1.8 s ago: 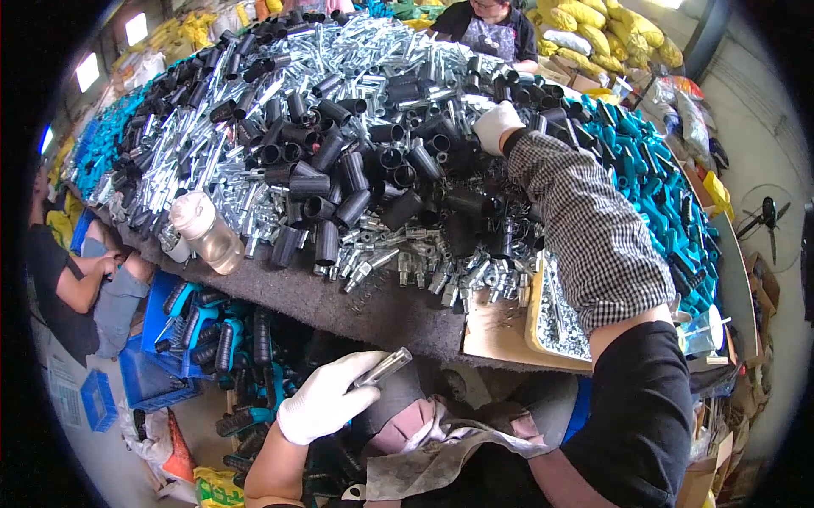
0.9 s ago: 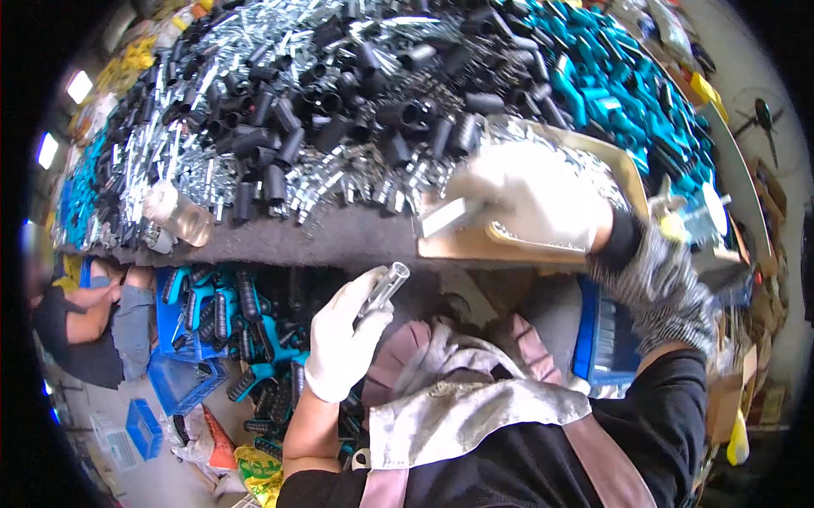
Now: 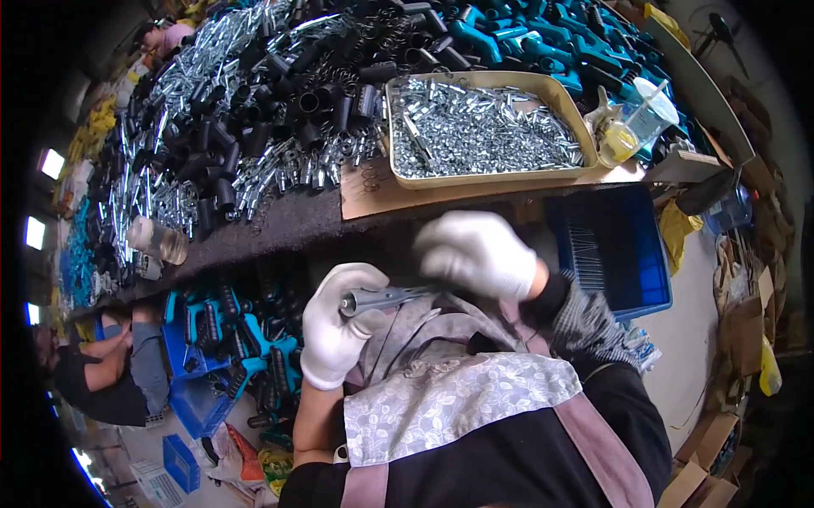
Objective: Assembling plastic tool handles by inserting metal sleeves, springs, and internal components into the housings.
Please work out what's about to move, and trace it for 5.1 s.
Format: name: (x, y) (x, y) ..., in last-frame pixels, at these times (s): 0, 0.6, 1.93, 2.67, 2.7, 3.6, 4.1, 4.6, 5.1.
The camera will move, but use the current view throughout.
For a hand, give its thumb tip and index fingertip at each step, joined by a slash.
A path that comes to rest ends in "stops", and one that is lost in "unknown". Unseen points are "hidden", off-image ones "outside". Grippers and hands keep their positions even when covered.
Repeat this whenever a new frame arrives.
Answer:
narrow steel shaft tube: (360, 301) (338, 271) (427, 313) (426, 309) (427, 310) (401, 311) (364, 298) (364, 299) (364, 318)
wide slotted steel sleeve: (397, 297) (395, 276) (452, 303) (455, 295) (456, 296) (426, 295) (380, 262) (383, 263) (394, 291)
dark coil spring: hidden hidden hidden (464, 289) (465, 290) (433, 286) (385, 249) (389, 250) (404, 282)
thin steel rod: hidden hidden hidden hidden hidden (594, 241) (421, 293) (421, 294) (473, 249)
small steel rod-end cylinder: hidden hidden hidden hidden hidden hidden (443, 290) (443, 290) (513, 240)
left hand: (404, 326)/(386, 287) (343, 267)/(328, 235) (445, 322)/(451, 288) (437, 315)/(435, 294) (439, 315)/(437, 293) (418, 312)/(415, 293) (387, 289)/(373, 270) (385, 293)/(375, 270) (389, 315)/(380, 290)
right hand: (434, 257)/(431, 245) (518, 145)/(534, 132) (468, 302)/(451, 296) (575, 293)/(575, 293) (574, 292)/(573, 293) (597, 237)/(598, 230) (435, 301)/(422, 285) (434, 303)/(426, 289) (502, 248)/(500, 243)

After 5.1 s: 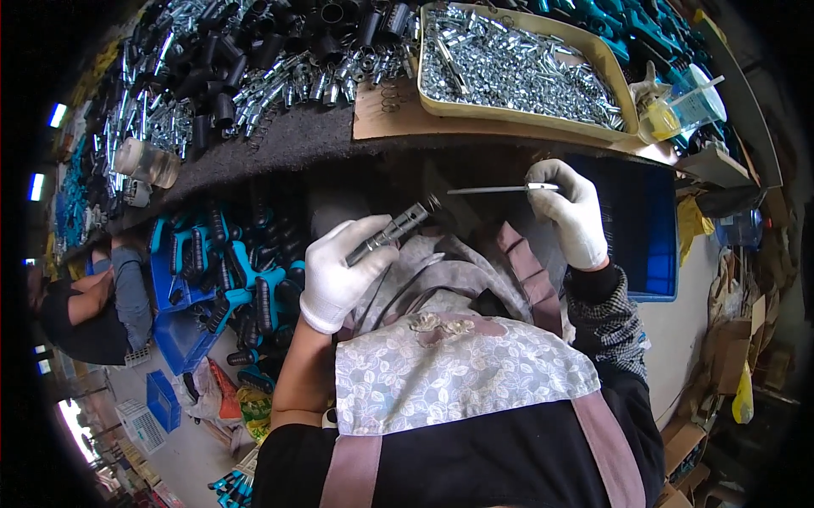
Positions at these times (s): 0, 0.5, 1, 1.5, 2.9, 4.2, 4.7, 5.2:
narrow steel shaft tube: (364, 250) (383, 252) (388, 253) (386, 251) (382, 251) (384, 261) (394, 261) (385, 252)
wide slotted steel sleeve: (402, 224) (426, 231) (428, 236) (427, 233) (426, 231) (433, 241) (437, 241) (431, 225)
dark coil spring: (415, 215) (439, 225) (442, 231) (439, 228) (439, 226) (446, 235) (446, 237) (445, 217)
thin steel rod: (496, 189) (471, 214) (469, 221) (465, 219) (466, 215) (466, 225) hidden hidden
small steel rod-end cylinder: (542, 187) (497, 203) (497, 206) (494, 206) (494, 200) (476, 218) hidden hidden
left hand: (392, 250)/(386, 220) (412, 254)/(404, 230) (410, 259)/(406, 230) (410, 259)/(405, 229) (408, 256)/(404, 227) (414, 264)/(412, 237) (421, 264)/(417, 237) (417, 249)/(410, 223)
right hand: (529, 193)/(527, 188) (482, 221)/(478, 209) (481, 224)/(477, 215) (481, 222)/(477, 215) (483, 217)/(479, 210) (481, 205)/(458, 205) (465, 216)/(430, 215) (483, 229)/(462, 209)

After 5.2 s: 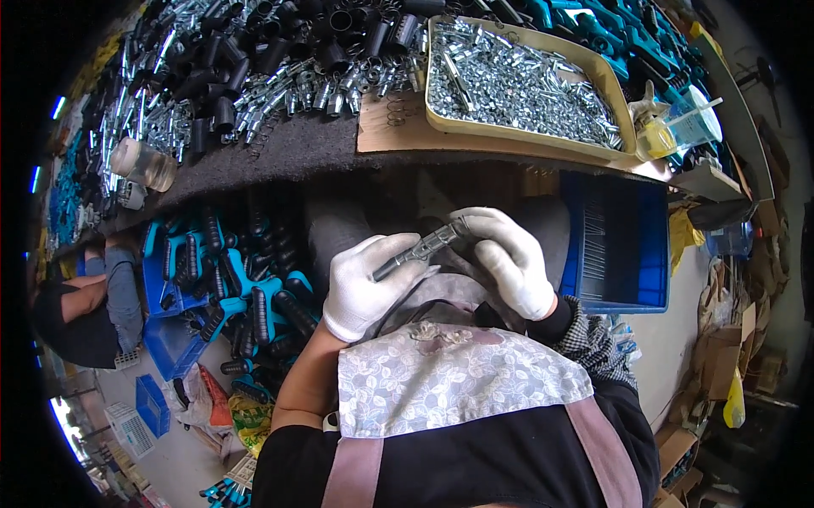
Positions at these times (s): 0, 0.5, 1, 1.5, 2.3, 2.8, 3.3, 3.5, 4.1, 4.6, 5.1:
narrow steel shaft tube: (387, 268) (388, 257) (375, 251) (381, 229) (380, 236) (389, 236) (381, 271) (385, 282) (405, 302) hidden hidden
wide slotted steel sleeve: (432, 243) (431, 235) (412, 229) (417, 211) (421, 214) (435, 215) (432, 249) (438, 262) hidden hidden hidden
dark coil spring: (446, 235) (440, 229) (425, 221) (428, 204) (433, 207) (449, 209) (447, 242) (451, 257) hidden hidden hidden
teal plastic handle housing: hidden hidden hidden hidden hidden (566, 2) (512, 227) (510, 239) (444, 291) (472, 272) (451, 258)
left hand: (418, 266)/(412, 240) (410, 257)/(407, 235) (397, 252)/(393, 231) (399, 232)/(395, 213) (402, 240)/(398, 217) (416, 241)/(412, 215) (410, 273)/(406, 245) (413, 285)/(412, 257) (440, 317)/(443, 269) (457, 297)/(462, 255) (443, 286)/(442, 242)
right hand: (483, 248)/(464, 227) (478, 236)/(466, 216) (578, 19)/(574, 17) (559, 14)/(559, 11) (568, 18)/(572, 16) (564, 13)/outside (526, 252)/(511, 208) (528, 266)/(511, 219) (458, 294)/(440, 261) (503, 180)/(495, 169) (550, 88)/(551, 82)

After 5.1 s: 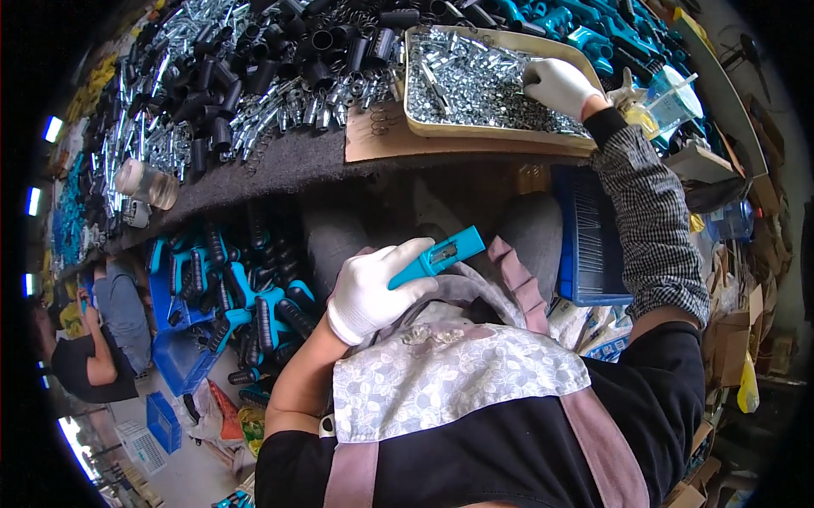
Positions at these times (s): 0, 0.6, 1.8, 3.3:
teal plastic handle housing: (438, 258) (412, 262) (420, 273) (413, 257)
left hand: (433, 286)/(428, 243) (422, 276)/(418, 243) (429, 289)/(430, 253) (415, 276)/(416, 205)
right hand: (526, 87)/(527, 80) (446, 251)/(441, 246) (435, 280)/(444, 264) (434, 257)/(426, 239)

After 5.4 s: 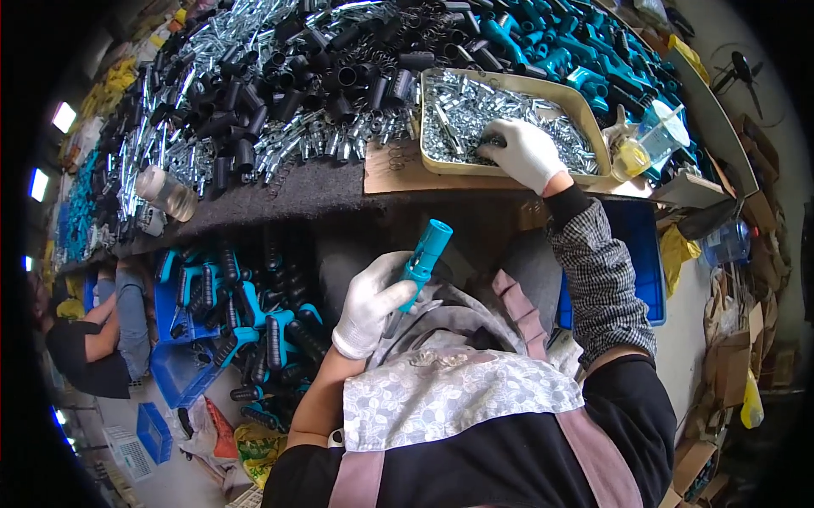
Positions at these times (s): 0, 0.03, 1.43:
teal plastic handle housing: (425, 260) (426, 261) (406, 239)
small steel insert: (418, 258) (419, 258) (404, 241)
left hand: (412, 286)/(415, 257) (413, 285)/(416, 256) (403, 277)/(401, 242)
right hand: (486, 143)/(492, 137) (485, 146)/(491, 140) (413, 258)/(424, 240)

